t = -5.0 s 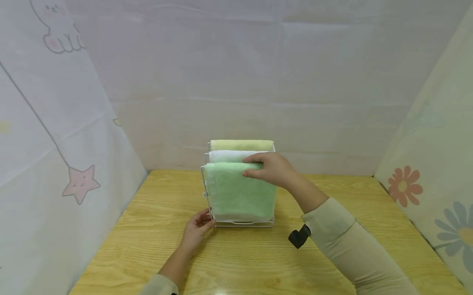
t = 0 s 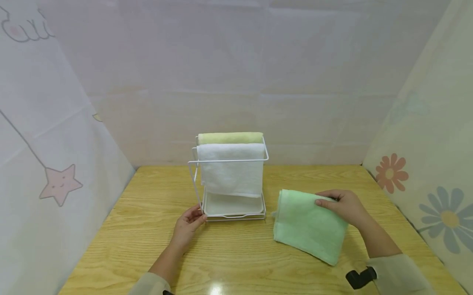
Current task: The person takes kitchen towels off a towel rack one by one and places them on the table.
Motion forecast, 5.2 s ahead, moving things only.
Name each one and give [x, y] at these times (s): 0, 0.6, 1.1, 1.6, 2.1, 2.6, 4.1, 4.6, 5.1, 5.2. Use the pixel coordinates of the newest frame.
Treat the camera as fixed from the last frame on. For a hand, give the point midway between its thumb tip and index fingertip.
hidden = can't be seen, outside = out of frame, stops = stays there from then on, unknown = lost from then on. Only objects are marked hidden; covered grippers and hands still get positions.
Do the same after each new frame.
green towel: [310, 225] [313, 225] [313, 225] [313, 225] [313, 224] [317, 220] [342, 202] [349, 193] [351, 188] [355, 188]
right hand: [309, 199] [316, 196] [319, 202] [321, 201] [301, 209] [291, 221] [306, 217] [316, 210] [323, 206] [323, 206]

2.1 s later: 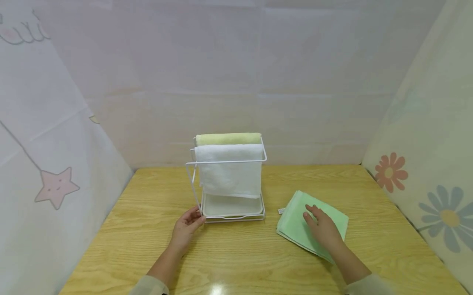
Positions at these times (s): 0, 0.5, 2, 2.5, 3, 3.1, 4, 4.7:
green towel: [313, 225] [317, 220] [342, 202] [349, 193] [350, 188] [354, 188] stops
right hand: [300, 210] [291, 222] [305, 217] [316, 210] [322, 207] [322, 206] [295, 153] [246, 139]

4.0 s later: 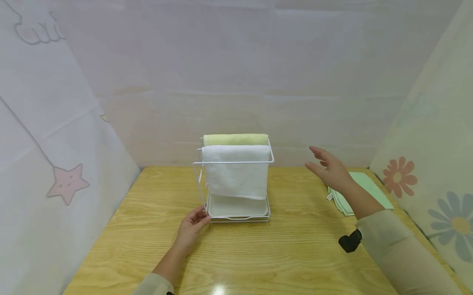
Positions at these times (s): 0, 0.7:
right hand: [302, 155] [253, 140]

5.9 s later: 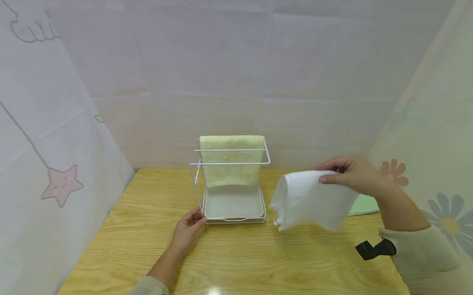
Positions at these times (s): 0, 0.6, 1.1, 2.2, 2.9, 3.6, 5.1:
white towel: [313, 200] [312, 233] [307, 235] [308, 230] [306, 229] [307, 224] [301, 192]
right hand: [312, 175] [309, 209] [296, 208] [301, 204] [302, 207] [282, 232] [284, 204]

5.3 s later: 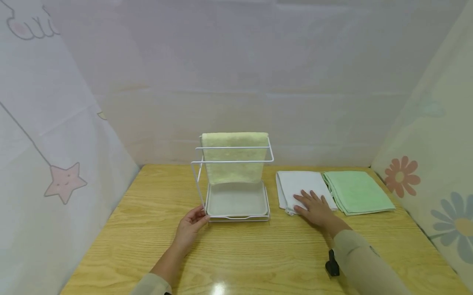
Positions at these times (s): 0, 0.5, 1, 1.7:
right hand: [288, 201] [289, 197] [283, 149] [241, 128]

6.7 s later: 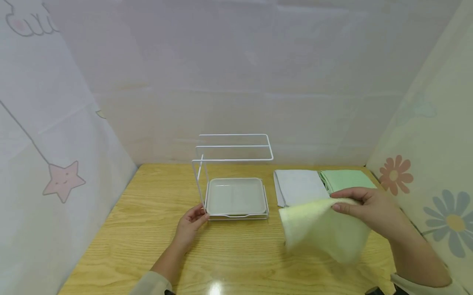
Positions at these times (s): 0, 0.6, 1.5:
yellow towel: [326, 228] [322, 254] [323, 242]
right hand: [326, 200] [320, 224] [315, 213]

